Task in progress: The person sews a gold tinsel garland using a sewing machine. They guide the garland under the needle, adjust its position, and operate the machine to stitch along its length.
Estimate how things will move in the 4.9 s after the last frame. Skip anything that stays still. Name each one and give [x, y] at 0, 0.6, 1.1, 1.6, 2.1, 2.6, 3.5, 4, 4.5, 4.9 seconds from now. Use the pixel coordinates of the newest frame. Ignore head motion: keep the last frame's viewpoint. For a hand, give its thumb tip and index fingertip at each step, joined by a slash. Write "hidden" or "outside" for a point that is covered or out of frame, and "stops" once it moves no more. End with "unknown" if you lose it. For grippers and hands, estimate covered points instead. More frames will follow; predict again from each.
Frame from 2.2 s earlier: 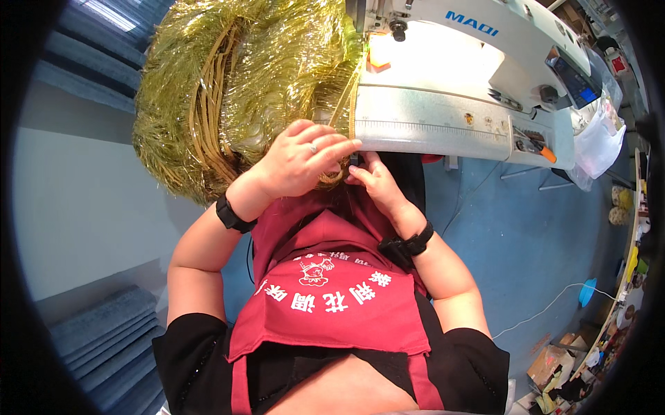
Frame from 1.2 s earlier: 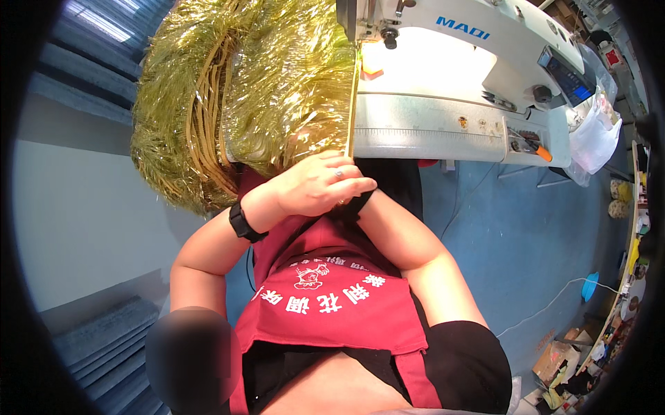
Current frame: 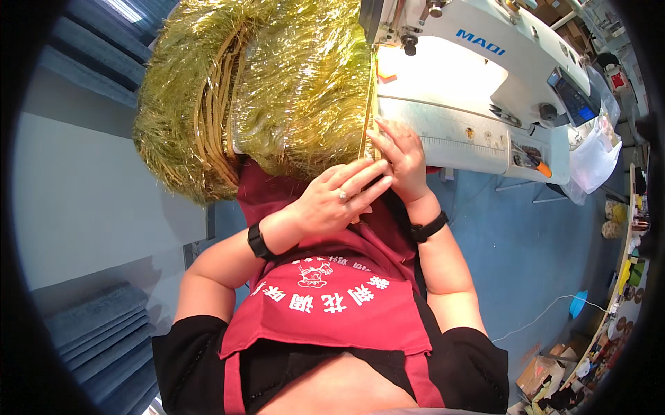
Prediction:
gold tinsel fringe garland: [312, 104] [314, 107] [315, 106] [317, 107] [321, 107] [324, 107] [326, 100] [320, 101] [320, 104] [322, 106]
right hand: [377, 151]/[369, 131] [377, 184]/[375, 175] [376, 186]/[376, 176] [375, 183]/[375, 172] [377, 180]/[377, 168] [377, 178]/[377, 165] [364, 182]/[381, 179] [340, 142]/[346, 117] [389, 176]/[392, 172] [374, 156]/[374, 131]

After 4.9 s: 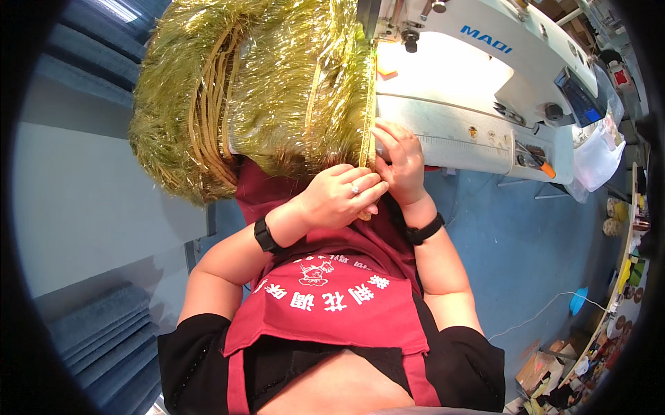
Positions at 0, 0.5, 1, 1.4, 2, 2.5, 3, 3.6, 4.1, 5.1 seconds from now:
gold tinsel fringe garland: [320, 104] [320, 103] [322, 105] [334, 103] [343, 102] [343, 104] [342, 101] [338, 101] [341, 93] [327, 119]
narrow gold ribbon trim: [369, 122] [373, 118] [372, 117] [372, 116] [372, 112] [372, 112] [372, 109] [374, 109] [376, 122] [372, 124]
left hand: [374, 208]/[387, 184] [375, 209]/[382, 178] [375, 207]/[381, 174] [380, 208]/[382, 171] [380, 204]/[383, 164] [382, 205]/[384, 164] [380, 202]/[383, 161] [384, 205]/[396, 168] [348, 30]/[359, 33] [314, 119]/[315, 79]
right hand: [374, 155]/[373, 129] [378, 177]/[375, 170] [378, 179]/[375, 172] [377, 180]/[373, 171] [377, 178]/[375, 171] [376, 179]/[376, 172] [375, 179]/[373, 171] [378, 169]/[378, 162] [382, 172]/[378, 166] [369, 173]/[368, 168]

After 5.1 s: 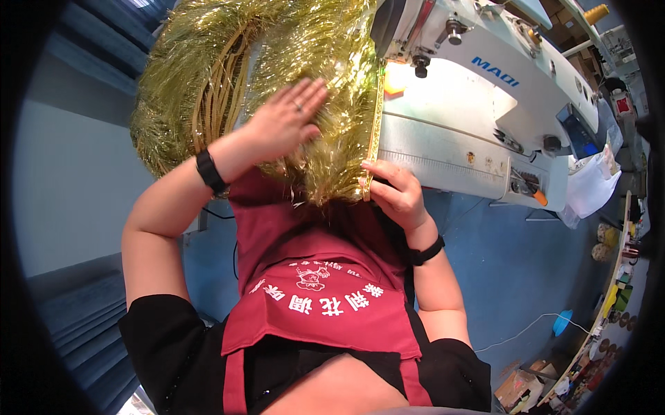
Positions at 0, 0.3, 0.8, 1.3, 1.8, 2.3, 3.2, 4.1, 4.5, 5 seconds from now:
gold tinsel fringe garland: [330, 130] [318, 118] [324, 93] [325, 113] [326, 113] [325, 109] [322, 107] [320, 102] [314, 103] [320, 93]
narrow gold ribbon trim: [374, 140] [371, 132] [370, 126] [373, 133] [374, 130] [374, 127] [375, 123] [376, 118] [377, 124] [378, 136]
left hand: [317, 128]/[322, 88] [280, 94]/[299, 62] [357, 152]/[382, 132] [368, 213]/[383, 188] [370, 217]/[381, 190] [371, 214]/[381, 186] [375, 210]/[382, 175] [378, 200]/[386, 165] [373, 206]/[387, 179] [339, 169]/[359, 159]
right hand: [366, 187]/[366, 183] [360, 183]/[363, 180] [362, 186]/[361, 182] [366, 194]/[369, 181] [364, 194]/[371, 179] [365, 192]/[372, 177] [370, 184]/[372, 173] [372, 172]/[374, 161] [368, 180]/[369, 168] [374, 182]/[372, 170]

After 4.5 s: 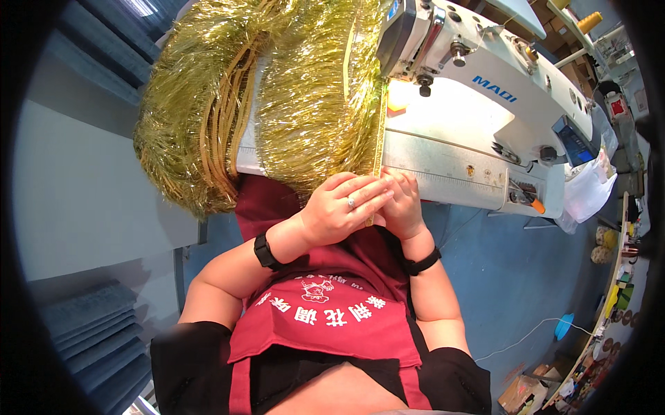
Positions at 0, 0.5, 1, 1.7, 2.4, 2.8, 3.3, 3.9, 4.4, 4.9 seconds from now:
gold tinsel fringe garland: [320, 119] [325, 109] [333, 125] [325, 144] [365, 119] [364, 116] [363, 131] [339, 141] [345, 112] [345, 125]
narrow gold ribbon trim: [380, 140] [381, 151] [387, 145] [386, 144] [380, 149] [382, 147] [397, 165] [382, 160] [387, 164] [382, 154]
left hand: [378, 219]/[391, 193] [344, 183]/[363, 174] [320, 71]/[331, 67] [304, 196]/[308, 179] [346, 191]/[352, 183] [333, 182]/[335, 172] [342, 189]/[345, 188] [292, 143]/[291, 143] [360, 156]/[378, 134] [369, 211]/[390, 205]
right hand: [372, 194]/[373, 182] [377, 195]/[375, 185] [380, 190]/[381, 186] [381, 185]/[382, 181] [370, 196]/[373, 189] [364, 193]/[372, 191] [390, 200]/[390, 196] [365, 208]/[367, 210] [371, 228]/[370, 228] [357, 246]/[358, 234]

